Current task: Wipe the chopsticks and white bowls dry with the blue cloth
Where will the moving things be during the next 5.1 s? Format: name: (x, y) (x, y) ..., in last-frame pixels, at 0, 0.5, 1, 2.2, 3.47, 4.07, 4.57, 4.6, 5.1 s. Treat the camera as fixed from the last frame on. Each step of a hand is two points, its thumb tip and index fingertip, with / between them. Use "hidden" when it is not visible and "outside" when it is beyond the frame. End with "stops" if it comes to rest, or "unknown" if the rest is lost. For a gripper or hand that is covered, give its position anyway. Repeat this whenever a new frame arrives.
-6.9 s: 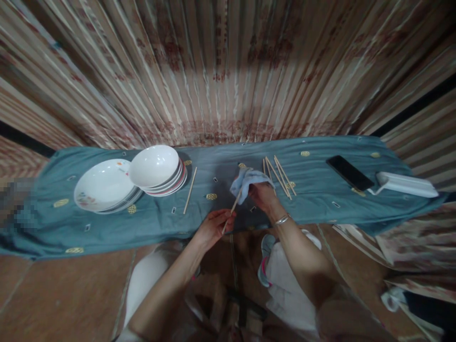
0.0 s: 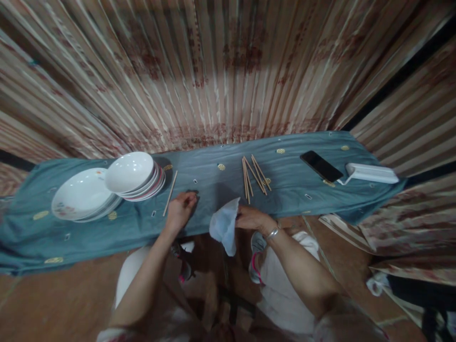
blue cloth: hidden hidden (214, 213) (211, 199) hidden (211, 199) (204, 207) (203, 209) (218, 192)
wooden chopstick: (170, 193) (172, 192) (191, 198) (204, 210) (208, 209) (205, 205) (199, 200) (199, 200) (208, 205)
left hand: (197, 200)/(198, 196) (171, 206)/(170, 203) (190, 217)/(191, 214) (203, 230)/(205, 229) (203, 233)/(205, 230) (199, 226)/(205, 231) (198, 224)/(201, 229) (197, 223)/(199, 229) (203, 228)/(205, 229)

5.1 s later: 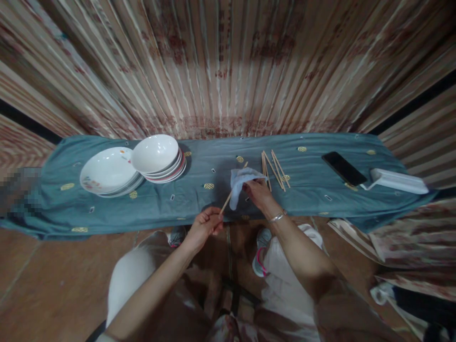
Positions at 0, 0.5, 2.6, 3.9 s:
wooden chopstick: (232, 193) (231, 192) (230, 189) (214, 190)
left hand: (225, 214)/(224, 216) (223, 211)/(225, 218) (224, 210)/(226, 219) (218, 195)/(216, 195)
right hand: (240, 177)/(248, 180) (238, 180)/(242, 182) (234, 180)/(238, 184) unknown

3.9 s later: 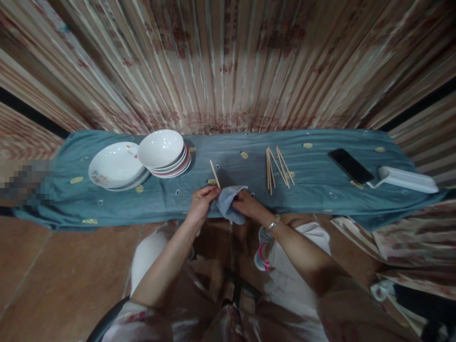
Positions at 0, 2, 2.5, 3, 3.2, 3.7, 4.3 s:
blue cloth: hidden hidden (230, 211) (213, 223) (217, 160) (230, 185) (272, 176)
wooden chopstick: (219, 185) (255, 171) stops
left hand: (222, 190)/(220, 190) (213, 187)/(214, 182) (204, 190)/(204, 180) (194, 189)/(194, 179) (190, 191)/(190, 182) unknown

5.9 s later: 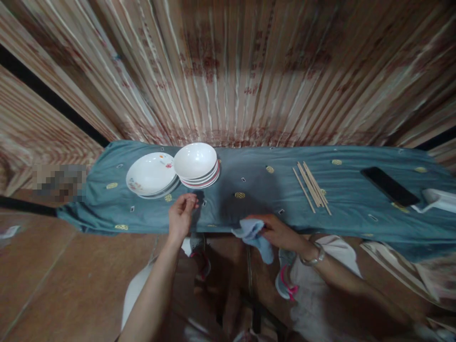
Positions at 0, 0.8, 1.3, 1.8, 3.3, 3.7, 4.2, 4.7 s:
blue cloth: (254, 237) (265, 169) (245, 240) (266, 280) (240, 205) (242, 206) (256, 205) (267, 211)
white bowl: (195, 161) (193, 161) (194, 160) (192, 159) (190, 161) (187, 155) (243, 172) (252, 183)
left hand: (194, 197)/(195, 197) (181, 172)/(175, 169) (181, 169)/(176, 166) (181, 168)/(177, 166) (176, 170)/(170, 163) (172, 168)/(165, 159) (222, 175)/(218, 165) (237, 191)/(230, 179)
right hand: (248, 228)/(240, 229) (263, 162)/(257, 162) (245, 221)/(234, 224) (261, 239)/(253, 246) (244, 199)/(239, 193) (244, 197)/(240, 194) (270, 178)/(254, 180) (271, 188)/(270, 192)

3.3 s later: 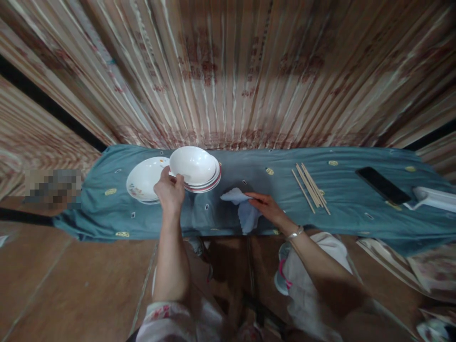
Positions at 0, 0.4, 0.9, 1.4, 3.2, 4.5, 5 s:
blue cloth: (244, 208) (246, 209) (261, 207) (271, 214) (252, 187) (245, 201) (257, 186)
white bowl: (193, 165) (191, 160) (248, 176) (255, 187) (260, 210) (260, 212) (256, 209)
left hand: (180, 175)/(173, 167) (175, 173)/(169, 163) (226, 179)/(222, 169) (241, 195)/(233, 182) (235, 197)/(245, 197) (233, 196)/(242, 196) unknown
right hand: (248, 201)/(242, 196) (248, 200)/(244, 196) (274, 181)/(258, 183) (275, 191)/(273, 194) (253, 207)/(242, 197) (251, 216)/(234, 209) (258, 205)/(247, 192)

